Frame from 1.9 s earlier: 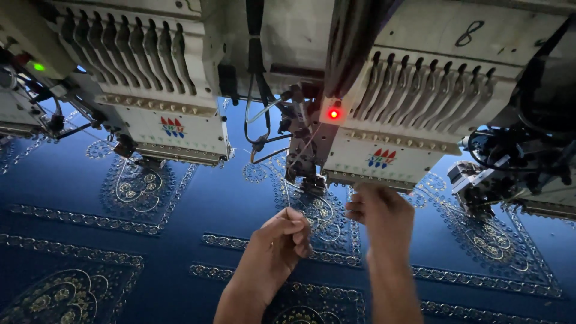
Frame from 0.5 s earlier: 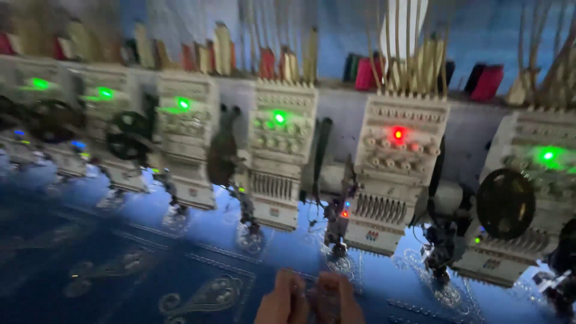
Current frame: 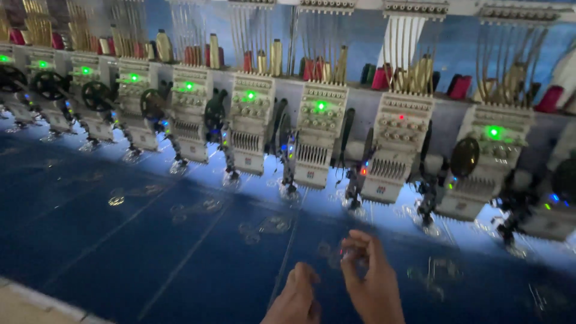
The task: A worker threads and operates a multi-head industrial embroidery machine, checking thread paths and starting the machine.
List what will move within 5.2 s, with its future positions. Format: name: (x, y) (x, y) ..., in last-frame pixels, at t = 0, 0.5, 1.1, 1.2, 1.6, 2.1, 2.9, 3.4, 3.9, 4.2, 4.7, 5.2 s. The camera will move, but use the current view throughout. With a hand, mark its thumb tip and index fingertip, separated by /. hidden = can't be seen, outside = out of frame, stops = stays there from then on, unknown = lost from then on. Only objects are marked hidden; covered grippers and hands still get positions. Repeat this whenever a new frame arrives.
left hand: (320, 299)/(318, 287) outside unknown
right hand: (345, 252)/(351, 232) outside unknown

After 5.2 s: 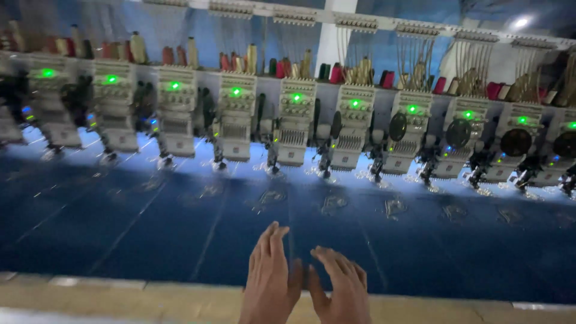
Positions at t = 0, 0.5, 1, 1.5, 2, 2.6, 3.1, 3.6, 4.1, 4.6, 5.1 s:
left hand: (299, 262)/(286, 231) (345, 225)/(348, 221) (346, 239)/(348, 237) (326, 210)/(326, 215) (307, 193)/(308, 197) (307, 190)/(309, 195) (314, 194)/(314, 195) (320, 198)/(322, 200) (319, 187)/(322, 189) (323, 184)/(320, 187) (323, 172)/(325, 175)
right hand: (310, 270)/(311, 253) (366, 225)/(363, 220) (361, 238)/(358, 236) (341, 229)/(341, 226) (316, 199)/(317, 198) (315, 200)/(315, 202) (331, 208)/(329, 207) (337, 204)/(337, 203) stops

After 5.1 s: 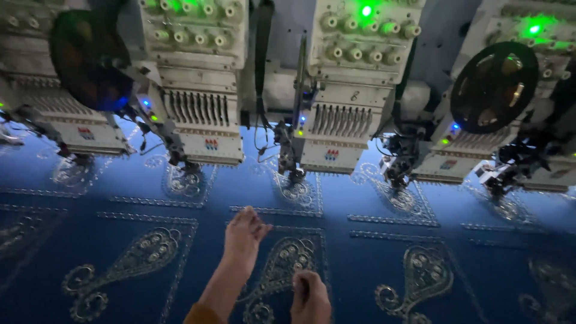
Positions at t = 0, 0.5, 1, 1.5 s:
left hand: (248, 209)/(253, 219) (313, 244)/(313, 246) (344, 237)/(344, 236) (336, 253)/(339, 258)
right hand: (293, 280)/(294, 273) (344, 276)/(342, 272) (360, 271)/(359, 268) (359, 276)/(353, 276)

